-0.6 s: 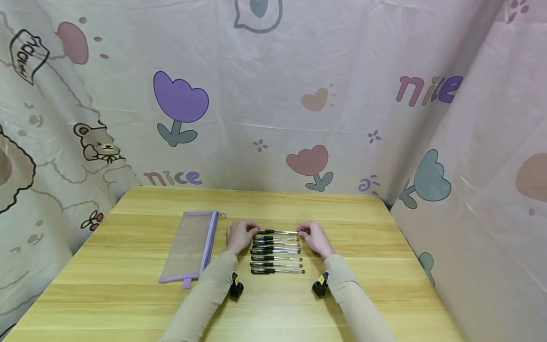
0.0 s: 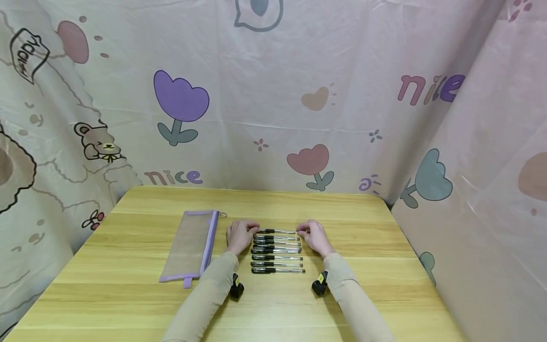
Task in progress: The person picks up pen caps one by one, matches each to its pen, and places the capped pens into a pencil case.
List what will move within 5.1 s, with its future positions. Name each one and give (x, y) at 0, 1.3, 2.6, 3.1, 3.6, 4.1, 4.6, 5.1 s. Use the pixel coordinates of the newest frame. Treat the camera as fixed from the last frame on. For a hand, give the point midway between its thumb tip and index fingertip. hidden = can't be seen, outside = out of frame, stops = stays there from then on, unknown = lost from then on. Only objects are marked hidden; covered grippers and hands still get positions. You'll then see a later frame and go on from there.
translucent purple-trimmed pencil case: (190, 246) (190, 246) (199, 244) (201, 243) (205, 242) (209, 243) (215, 242) (215, 242)
left hand: (252, 229) (210, 236) (202, 265) (207, 266) (213, 265) (212, 267) (216, 265) (216, 264)
right hand: (292, 234) (301, 236) (302, 247) (303, 248) (304, 249) (302, 251) (291, 270) (285, 276)

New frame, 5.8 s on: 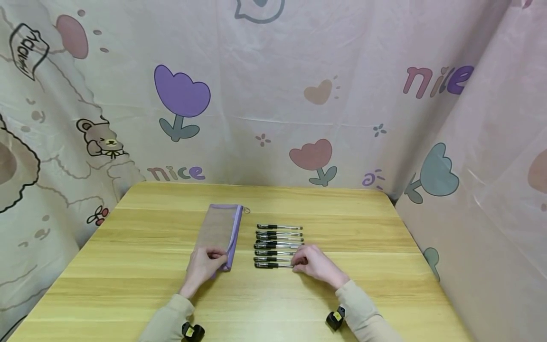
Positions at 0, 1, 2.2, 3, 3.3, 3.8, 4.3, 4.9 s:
clear pen with black cap: (281, 266) (282, 264) (271, 233) (263, 227) (258, 228) (242, 229) (236, 231) (219, 232)
right hand: (285, 272) (288, 268) (270, 242) (256, 234) (251, 233) (232, 241) (224, 242) (229, 239)

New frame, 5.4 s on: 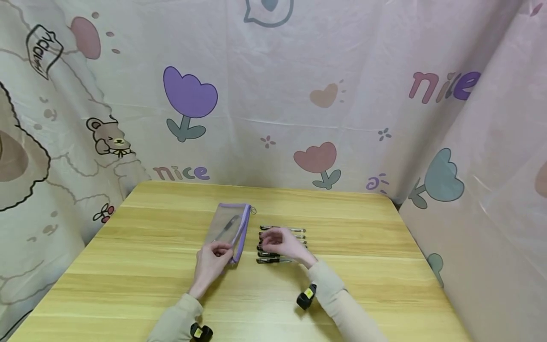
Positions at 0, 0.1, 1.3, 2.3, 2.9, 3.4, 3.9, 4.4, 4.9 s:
clear pen with black cap: (282, 260) (282, 260) (281, 260) (282, 262) (282, 261) (282, 250) (278, 241) (272, 231) (265, 225)
right hand: (256, 246) (265, 252) (288, 264) (286, 265) (287, 264) (286, 257) (282, 248) (272, 241) (259, 240)

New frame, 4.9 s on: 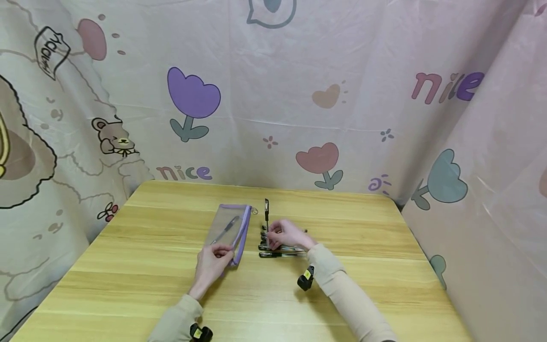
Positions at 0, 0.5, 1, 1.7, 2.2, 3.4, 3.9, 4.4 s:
clear pen with black cap: (267, 225) (262, 228) (253, 230) (237, 230) (227, 231) stops
right hand: (261, 239) (254, 233) (245, 236) (231, 233) (230, 235) (294, 253) (289, 257) (284, 257)

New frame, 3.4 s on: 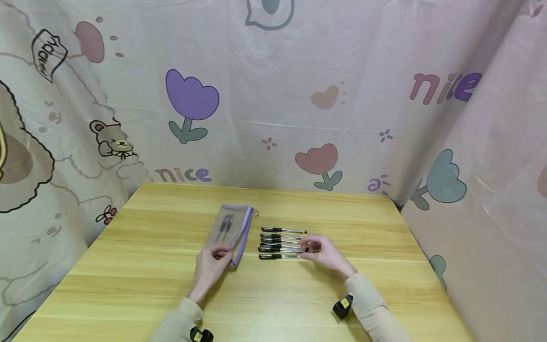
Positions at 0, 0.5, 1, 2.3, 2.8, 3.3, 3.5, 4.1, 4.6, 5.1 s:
clear pen with black cap: (284, 256) (284, 256) (284, 256) (284, 257) (286, 253) (284, 251) (284, 248) (279, 241) (272, 237) (264, 238)
right hand: (294, 254) (289, 258) (284, 259) (281, 261) (283, 259) (286, 257) (285, 253) (276, 247) (266, 243) (257, 244)

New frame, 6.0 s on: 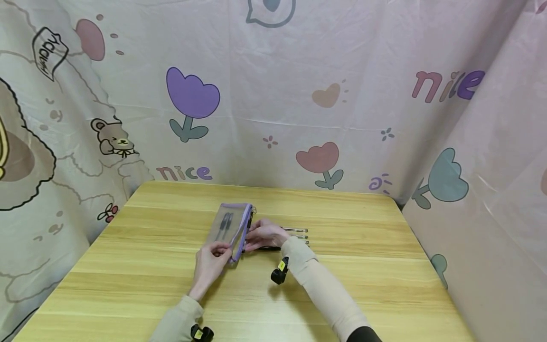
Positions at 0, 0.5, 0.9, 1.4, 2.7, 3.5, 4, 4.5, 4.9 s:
clear pen with black cap: (248, 231) (240, 232) (234, 232) stops
right hand: (240, 240) (229, 241) (228, 240) (244, 236) (284, 254) stops

